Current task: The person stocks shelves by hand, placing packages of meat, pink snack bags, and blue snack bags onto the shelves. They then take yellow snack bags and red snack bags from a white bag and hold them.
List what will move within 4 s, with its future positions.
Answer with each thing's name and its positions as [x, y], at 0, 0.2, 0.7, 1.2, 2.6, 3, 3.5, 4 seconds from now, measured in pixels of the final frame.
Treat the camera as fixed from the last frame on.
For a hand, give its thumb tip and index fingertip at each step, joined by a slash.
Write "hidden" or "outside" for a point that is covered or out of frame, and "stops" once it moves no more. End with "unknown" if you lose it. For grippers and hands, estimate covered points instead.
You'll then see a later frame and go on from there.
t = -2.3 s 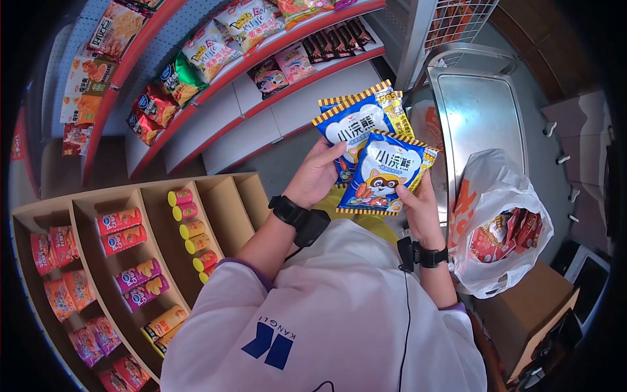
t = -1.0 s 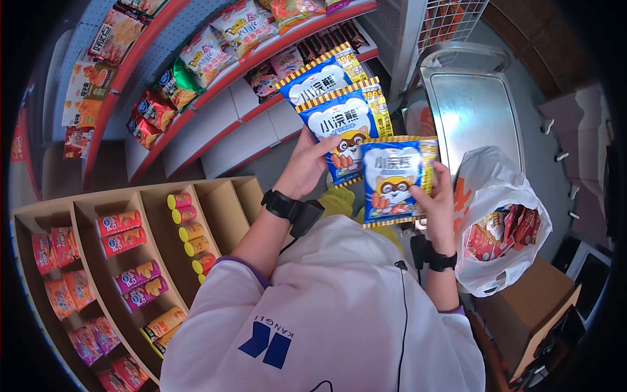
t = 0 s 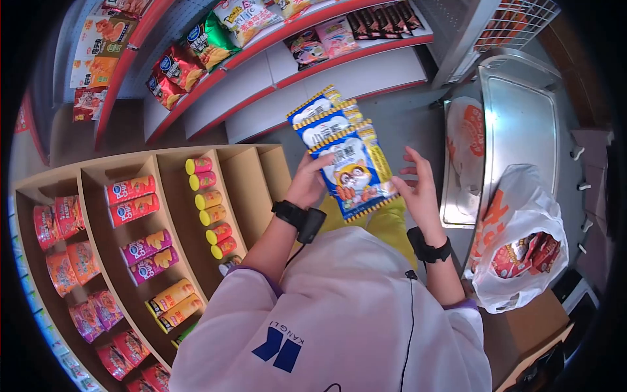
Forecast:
bunch of blue snack bags: [343, 157] [287, 123] [273, 64] [282, 62] stops
bunch of blue snack bags: hidden hidden hidden hidden hidden [540, 239] [532, 218] [536, 225]
left hand: [332, 156]/[329, 140] [278, 125]/[279, 117] [250, 62]/[251, 62] [264, 57]/[265, 56] [329, 150]/[331, 146] [383, 174]/[384, 168] [359, 184]/[359, 177] [349, 186]/[349, 178]
right hand: [395, 179]/[409, 150] [399, 176]/[410, 156] [354, 199]/[361, 194] [365, 196]/[371, 192] [403, 193]/[405, 190] [520, 255]/[520, 252] [536, 214]/[530, 222] [533, 213]/[530, 227]

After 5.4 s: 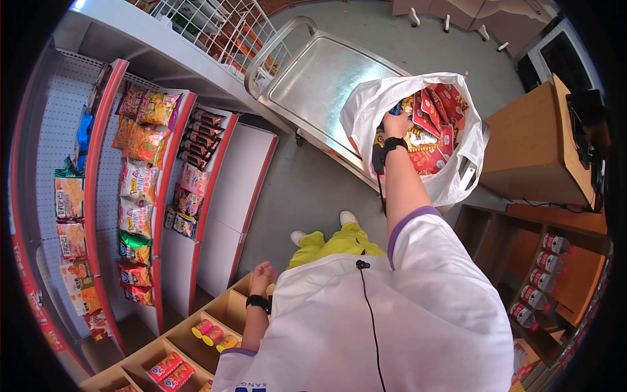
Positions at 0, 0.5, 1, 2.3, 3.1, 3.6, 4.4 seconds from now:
bunch of blue snack bags: [397, 109] [399, 109] hidden [355, 247] [253, 247] [231, 243] [218, 249]
left hand: [270, 268]/[268, 263] [274, 269]/[272, 264] [271, 269]/[268, 264] [314, 232]/[343, 217] [260, 268]/[260, 246] [220, 256]/[234, 243] [217, 265]/[225, 250]
right hand: [383, 108]/[402, 112] [384, 111]/[398, 115] [385, 97]/[396, 105] [398, 212]/[385, 191] [276, 237]/[282, 199] [262, 258]/[260, 217] [246, 251]/[244, 221]

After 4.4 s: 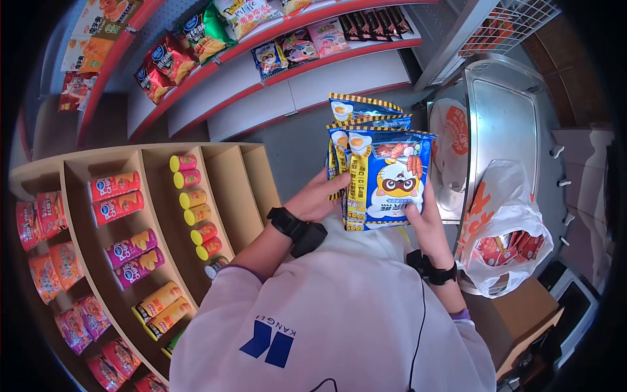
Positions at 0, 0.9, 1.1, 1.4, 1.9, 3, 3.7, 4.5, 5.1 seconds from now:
bunch of blue snack bags: [378, 167] [363, 149] [364, 149] [365, 151] [365, 157] [359, 142] [378, 130] [381, 224] [368, 227]
left hand: [346, 172]/[356, 158] [334, 150]/[344, 139] [337, 149]/[343, 138] [338, 150]/[338, 136] [345, 159]/[349, 142] [337, 155]/[338, 131] [368, 163]/[360, 132] [327, 146]/[390, 185] [382, 224]/[390, 210]
right hand: [404, 204]/[418, 169] [395, 210]/[407, 172] [393, 212]/[407, 170] [400, 199]/[407, 170] [394, 201]/[397, 176] [390, 207]/[395, 180] [411, 186]/[415, 157] [441, 235]/[433, 186] [428, 220]/[407, 175]

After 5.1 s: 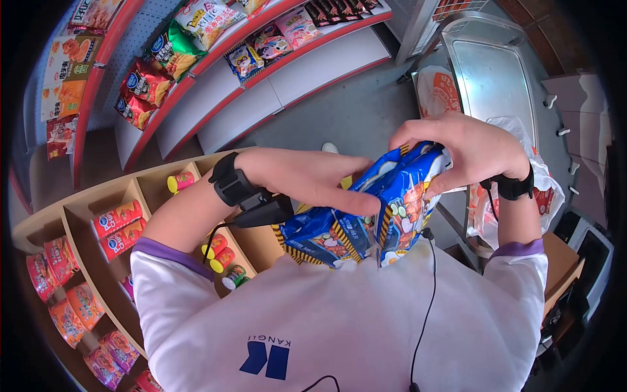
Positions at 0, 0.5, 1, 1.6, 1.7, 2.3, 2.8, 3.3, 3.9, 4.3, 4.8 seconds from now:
bunch of blue snack bags: [367, 211] [393, 174] [380, 86] [367, 106] [374, 103] [373, 118] [371, 116] [367, 116] [392, 135] [389, 137] [367, 139]
left hand: [379, 205]/[388, 188] [343, 190]/[371, 145] [360, 132]/[362, 97] [346, 146]/[341, 110] [348, 143]/[342, 106] [357, 148]/[353, 113] [348, 148]/[346, 115] [344, 147]/[342, 117] [357, 190]/[367, 147] [348, 174]/[352, 141] [324, 142]/[352, 135]
right hand: [431, 192]/[398, 148] [427, 128]/[389, 88] [380, 33]/[383, 1] [395, 62]/[403, 38] [403, 55]/[411, 31] [409, 83]/[400, 58] [397, 95]/[401, 51] [395, 101]/[403, 63] [432, 126]/[439, 89] [428, 144]/[436, 106] [402, 157]/[405, 111]

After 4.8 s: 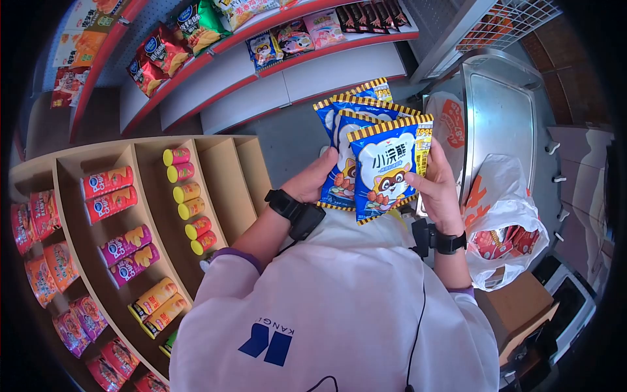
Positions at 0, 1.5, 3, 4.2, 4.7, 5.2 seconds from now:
bunch of blue snack bags: [375, 152] [350, 134] [331, 127] [221, 73] [240, 62] [241, 60]
left hand: [334, 146]/[360, 144] [336, 162]/[339, 131] [313, 140]/[315, 123] [207, 78]/[211, 75] [223, 59]/[226, 57] [229, 57]/[228, 54]
right hand: [406, 175]/[417, 133] [393, 161]/[404, 115] [367, 180]/[378, 134] [314, 159]/[321, 150] [304, 173]/[311, 168] [318, 171]/[323, 168]

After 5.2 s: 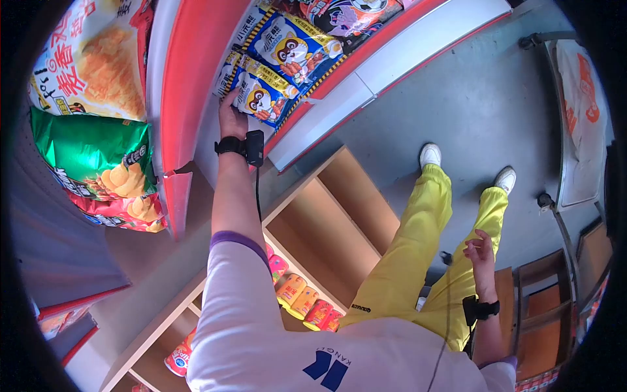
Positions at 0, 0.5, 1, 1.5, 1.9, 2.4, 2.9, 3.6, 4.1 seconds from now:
left hand: [236, 90]/[235, 83] [277, 157]/[262, 157] [521, 287]/[522, 269] unknown
right hand: [470, 245]/[475, 231] [481, 260]/[485, 249] [566, 340]/[569, 331] unknown

